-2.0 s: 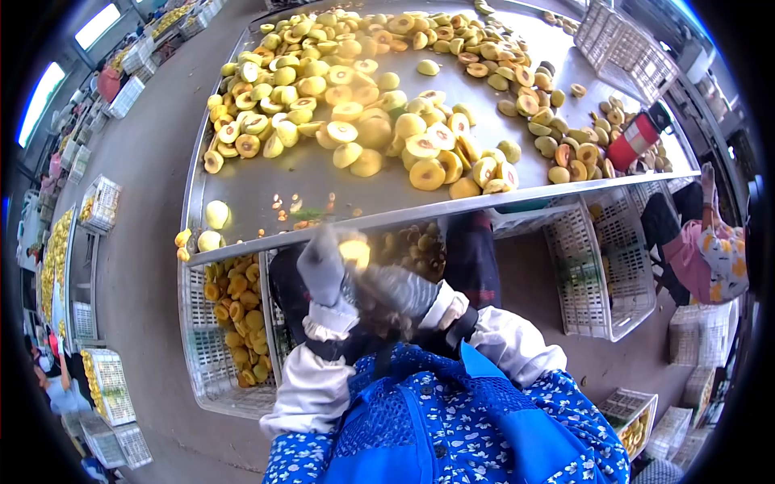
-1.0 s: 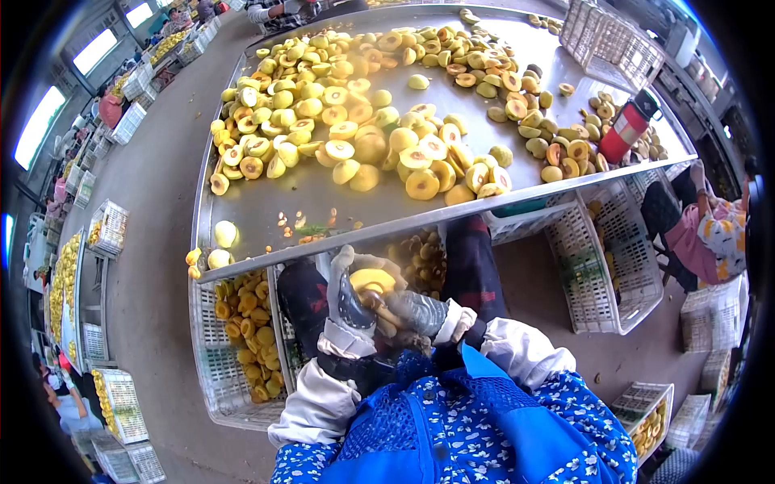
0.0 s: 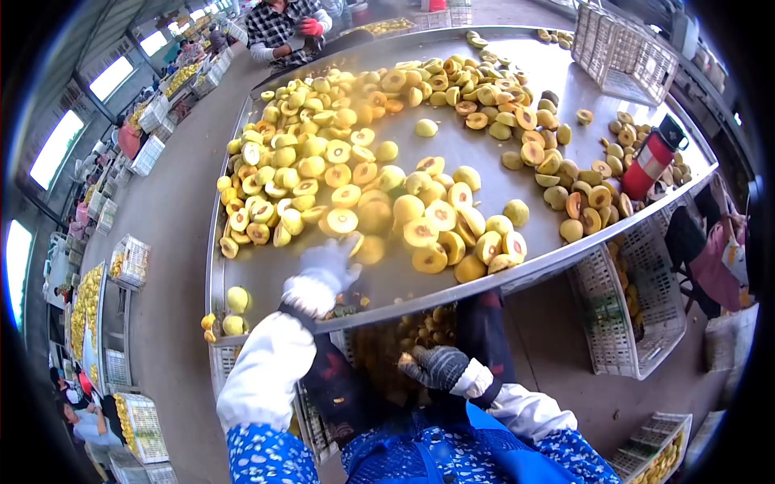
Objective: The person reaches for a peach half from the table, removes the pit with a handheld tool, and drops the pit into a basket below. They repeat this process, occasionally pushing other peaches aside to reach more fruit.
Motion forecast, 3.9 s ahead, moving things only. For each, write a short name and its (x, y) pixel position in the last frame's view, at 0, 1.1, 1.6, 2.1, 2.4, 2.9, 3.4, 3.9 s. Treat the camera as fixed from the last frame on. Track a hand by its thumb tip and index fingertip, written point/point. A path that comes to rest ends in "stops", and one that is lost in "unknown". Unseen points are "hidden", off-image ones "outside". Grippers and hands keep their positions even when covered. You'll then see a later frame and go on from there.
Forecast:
pitting tool: (411, 365) (378, 355) (380, 359) (390, 365) (384, 377) (386, 369) (402, 358) (376, 348)
yellow peach half: (351, 243) (355, 356) (363, 352) (379, 359) (368, 366) (313, 375) hidden hidden
yellow peach half: (343, 220) (343, 220) (343, 220) (343, 220) (343, 220) (343, 220) (329, 232) (331, 330)
left hand: (353, 270)/(348, 241) (317, 331)/(357, 327) (329, 330)/(364, 330) (349, 326)/(378, 333) (353, 347)/(375, 347) (291, 348)/(302, 346) (338, 254)/(332, 234) (304, 319)/(332, 307)
right hand: (405, 366)/(420, 361) (380, 359)/(381, 350) (378, 361)/(383, 364) (396, 370)/(397, 386) (383, 378)/(392, 399) (390, 386)/(384, 382) (399, 358)/(395, 370) (374, 360)/(380, 350)

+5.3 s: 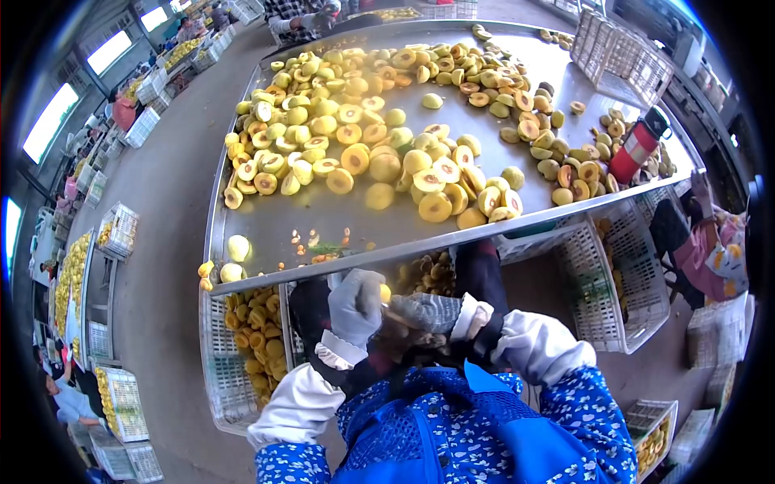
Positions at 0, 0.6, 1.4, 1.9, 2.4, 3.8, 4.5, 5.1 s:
pitting tool: (395, 315) (397, 322) (411, 322) (405, 306) (412, 298) (394, 289) (400, 296) (406, 332)
yellow peach half: (381, 294) (382, 294) (349, 300) hidden hidden hidden hidden hidden
yellow peach half: (340, 181) (340, 181) (340, 181) (340, 183) (341, 208) (377, 278) (385, 281) (389, 304)
left hand: (366, 278)/(378, 283) (354, 270)/(382, 278) (306, 285)/(340, 286) (333, 182)/(332, 156) (345, 196)/(340, 191) (357, 268)/(366, 265) (372, 268)/(383, 272) (370, 280)/(392, 292)
right hand: (395, 301)/(402, 335) (395, 305)/(383, 325) (405, 326)/(408, 324) (401, 307)/(416, 308) (406, 299)/(418, 300) (395, 289)/(394, 298) (402, 298)/(394, 315) (405, 314)/(407, 352)

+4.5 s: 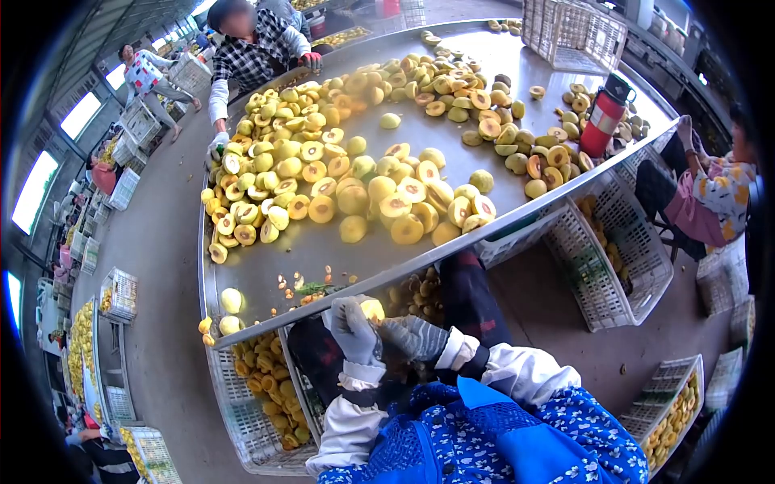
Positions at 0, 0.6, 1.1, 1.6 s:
pitting tool: (381, 325) (391, 359) (385, 331) (407, 316)
yellow peach half: (371, 311) (372, 335) (273, 362) hidden
left hand: (349, 304)/(362, 306) (347, 317)/(372, 324) (263, 348)/(260, 347) (354, 242)/(353, 216)
right hand: (383, 328)/(380, 344) (387, 343)/(396, 378) (389, 322)/(392, 352) (405, 306)/(403, 333)

